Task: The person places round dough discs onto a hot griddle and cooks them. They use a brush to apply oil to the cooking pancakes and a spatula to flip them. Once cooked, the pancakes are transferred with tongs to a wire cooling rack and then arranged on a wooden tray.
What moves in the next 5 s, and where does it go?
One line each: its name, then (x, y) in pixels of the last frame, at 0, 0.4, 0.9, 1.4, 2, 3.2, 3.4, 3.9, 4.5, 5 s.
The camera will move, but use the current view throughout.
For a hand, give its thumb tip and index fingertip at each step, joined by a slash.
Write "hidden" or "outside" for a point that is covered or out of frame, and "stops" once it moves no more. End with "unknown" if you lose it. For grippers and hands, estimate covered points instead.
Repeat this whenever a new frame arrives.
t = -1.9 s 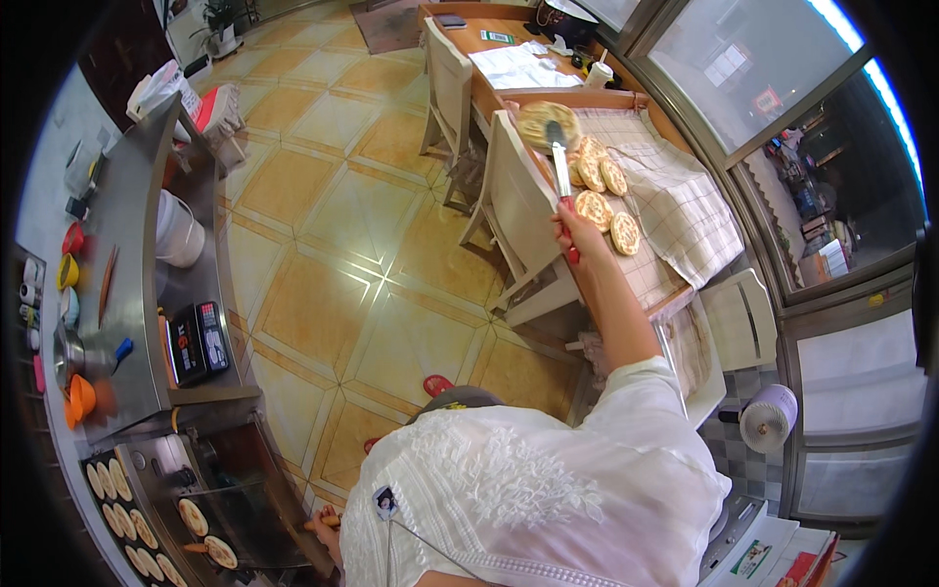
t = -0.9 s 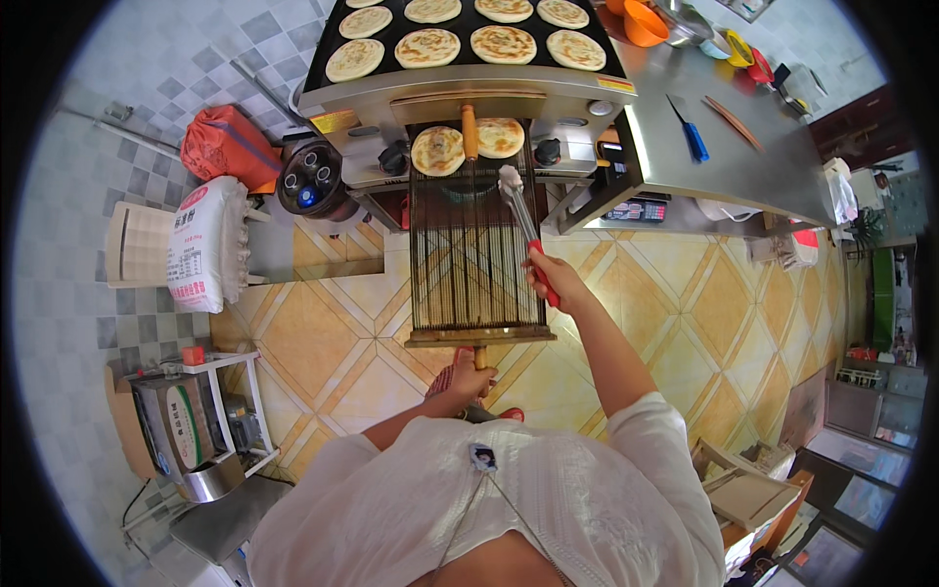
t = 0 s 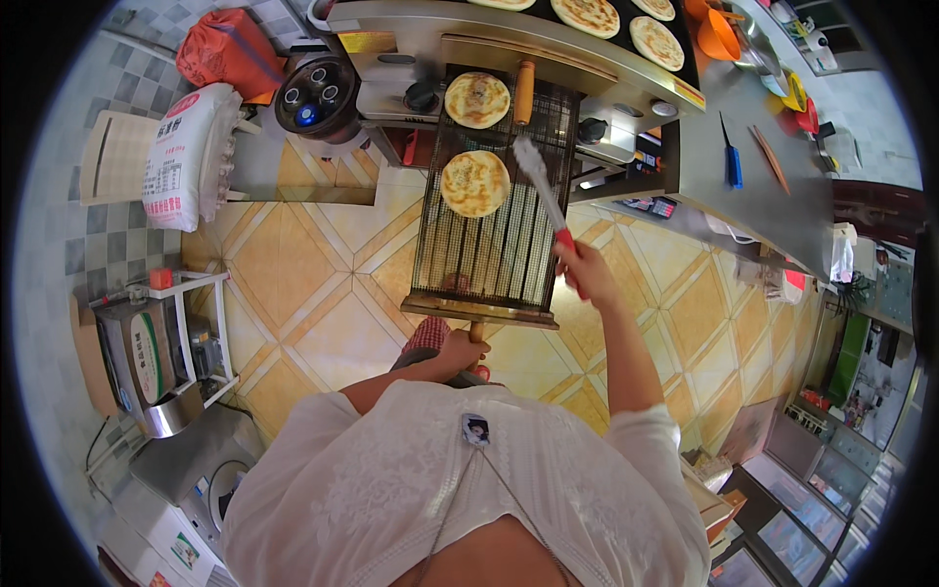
red-handled metal tongs: (552, 213) (539, 198) (555, 252) (549, 246) (654, 368) (598, 511) (556, 572) (585, 577) outside (522, 582)
wire oven rack with wooden handle: (490, 217) (492, 216) (491, 206) (497, 196) (561, 121) (620, 280) (620, 280) hidden hidden hidden
round browned pancake: (475, 183) (475, 183) (475, 183) (486, 193) (652, 275) (648, 451) (596, 548) (551, 568) stops
round browned pancake: (477, 100) (490, 128) (487, 179) (500, 175) (683, 283) (656, 469) (599, 561) (572, 565) stops
left hand: (487, 347)/(479, 353) (488, 348)/(481, 352) (485, 344)/(477, 349) (488, 324)/(482, 325) (507, 158)/(479, 161) (541, 182)/(524, 169) (545, 245)/(528, 244) (582, 320)/(566, 317) (609, 371)/(602, 363) (674, 466)/(672, 463)
right hand: (556, 246)/(555, 255) (555, 227)/(545, 240) (571, 280)/(569, 293) (573, 286)/(562, 297) (640, 425)/(617, 414) (563, 537)/(556, 525) (538, 572)/(536, 562) (570, 582)/(569, 571) (520, 586)/(521, 577) (522, 581)/(521, 572)

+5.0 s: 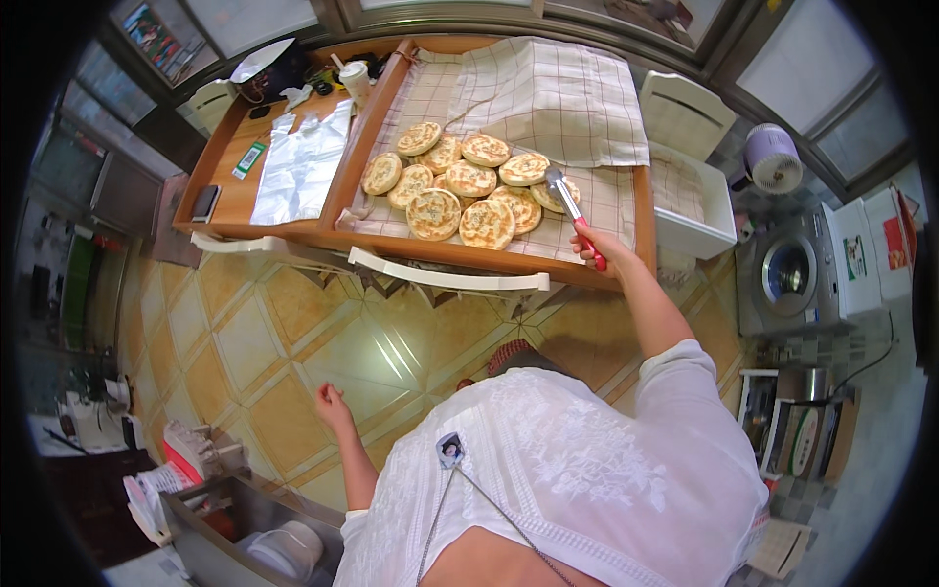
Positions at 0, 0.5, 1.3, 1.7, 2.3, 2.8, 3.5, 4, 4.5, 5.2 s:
red-handled metal tongs: (574, 216) (570, 210) (458, 120) (480, 126) (525, 195) (507, 175) (485, 129) (542, 198) (554, 199) (564, 172)
checkered cover cloth: (555, 103) (555, 103) (555, 103) (555, 103) (555, 103) (555, 103) (555, 103) (557, 108) (575, 105) (559, 114)
round browned pancake: (524, 169) (524, 151) (440, 93) (438, 70) stops
round browned pancake: (418, 139) (418, 139) (421, 143) (425, 142) (434, 90) stops
round browned pancake: (442, 154) (442, 154) (442, 154) (442, 154) (442, 154) (437, 156) (419, 82) stops
round browned pancake: (484, 150) (484, 150) (484, 150) (484, 150) (484, 150) (481, 138) (467, 74) (467, 74) (478, 91) (496, 118)
left hand: (331, 387)/(332, 386) (352, 246)/(351, 234) (404, 150)/(394, 148) (421, 152)/(407, 154) (417, 103)/(414, 108) (443, 164)/(436, 160) (397, 93)/(402, 100) (462, 123)/(452, 125) (524, 69)/(518, 68) (494, 105)/(479, 95)
right hand: (577, 224)/(573, 241) (580, 232)/(574, 245) (461, 129)/(454, 141) (487, 142)/(480, 155) (535, 214)/(528, 227) (522, 194)/(515, 208) (494, 145)/(489, 158) (550, 220)/(546, 232) (558, 232)/(552, 238) (564, 199)/(557, 209)

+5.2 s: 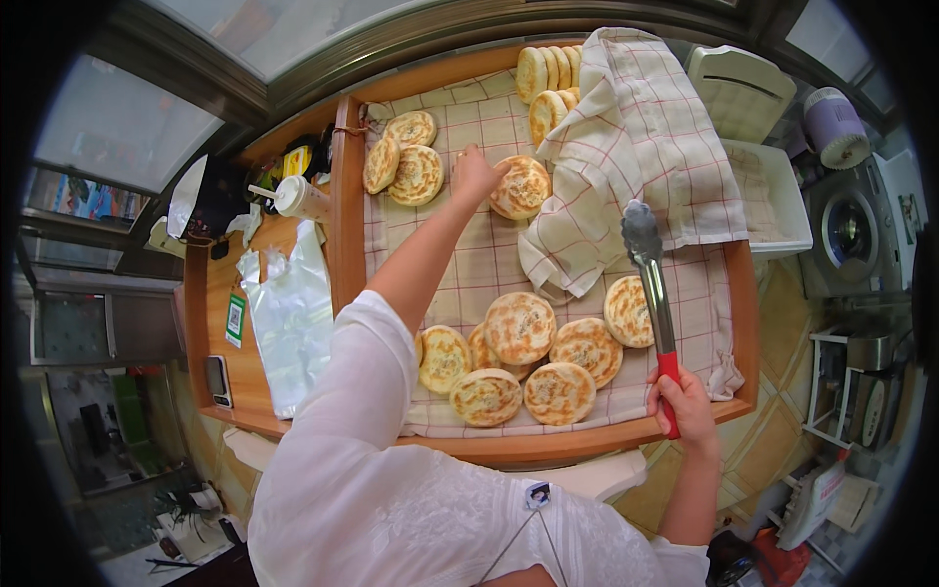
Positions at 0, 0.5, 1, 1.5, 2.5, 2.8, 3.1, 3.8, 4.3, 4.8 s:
red-handled metal tongs: (657, 313) (629, 323) (707, 380) (664, 377) (482, 262) (514, 288) (603, 358) (564, 346) (593, 364) (570, 344)
round browned pancake: (519, 186) (481, 136) (455, 110) stops
round browned pancake: (519, 327) (519, 327) (519, 327) (518, 313) (463, 160) stops
round browned pancake: (631, 311) (631, 311) (631, 311) (634, 302) (433, 196) (403, 216) stops
round browned pancake: hidden hidden hidden hidden (399, 342) (401, 341) (404, 339) (391, 361) (396, 338) (398, 336)
round browned pancake: (486, 351) (486, 351) (486, 351) (486, 351) (486, 351) (486, 351) (486, 351) (479, 327) (494, 316) (492, 308)
left hand: (509, 164)/(481, 149) (474, 128)/(466, 132) (462, 268)/(456, 267) (504, 300)/(496, 293) (400, 305)/(393, 290) (395, 320)/(389, 297) (400, 304)/(401, 283) (430, 345)/(432, 322) (414, 372)/(418, 363) (407, 369)/(422, 353)
right hand: (664, 374)/(653, 379) (639, 384)/(631, 391) (706, 419)/(698, 430) (678, 413)/(666, 427) (500, 295)/(502, 308) (537, 320)/(541, 330) (630, 387)/(632, 394) (614, 376)/(617, 367) (628, 393)/(631, 377) (603, 374)/(602, 378)

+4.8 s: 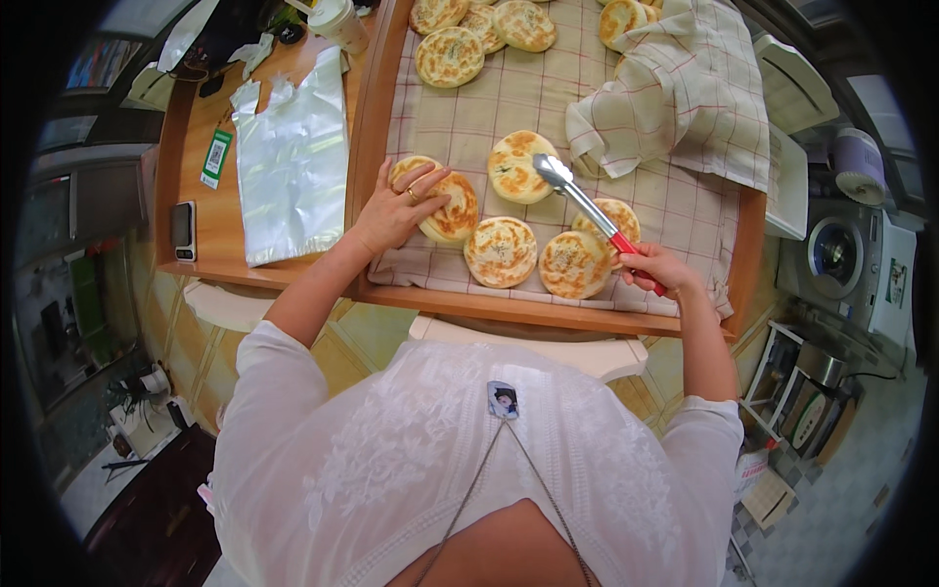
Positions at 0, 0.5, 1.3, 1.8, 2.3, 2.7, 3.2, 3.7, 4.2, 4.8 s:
red-handled metal tongs: (596, 219) (574, 231) (567, 171) (601, 139) (682, 313) (654, 286) (624, 135) (584, 78) (596, 135) (605, 219)
round browned pancake: (524, 25) (524, 25) (524, 25) (524, 25) (524, 25) (524, 25) (524, 25) (560, 13) (569, 51) (555, 90)
round browned pancake: (415, 175) (415, 119) (430, 117) (453, 54) stops
round browned pancake: (448, 207) (418, 190) (418, 190) (418, 190) (418, 190) (418, 190) (418, 190) (418, 190) (418, 190) (474, 89)
round browned pancake: (522, 166) (468, 146) (518, 85) (516, 63) (516, 63) (516, 63) (525, 65) outside stops
left hand: (419, 211)/(443, 193) (402, 118)/(407, 126) (421, 124)/(421, 123) (466, 68)/(456, 62) (522, 196)/(519, 185) (553, 223)/(547, 198) (514, 73)/(504, 77) outside (417, 129)/(415, 121) (477, 77)/(463, 70)
right hand: (623, 255)/(619, 261) (610, 277)/(619, 268) (588, 212)/(571, 220) (619, 186)/(600, 191) (697, 350)/(688, 357) (680, 326)/(674, 332) (639, 170)/(621, 182) (587, 96)/(568, 102) (603, 160)/(583, 164) (616, 265)/(599, 272)

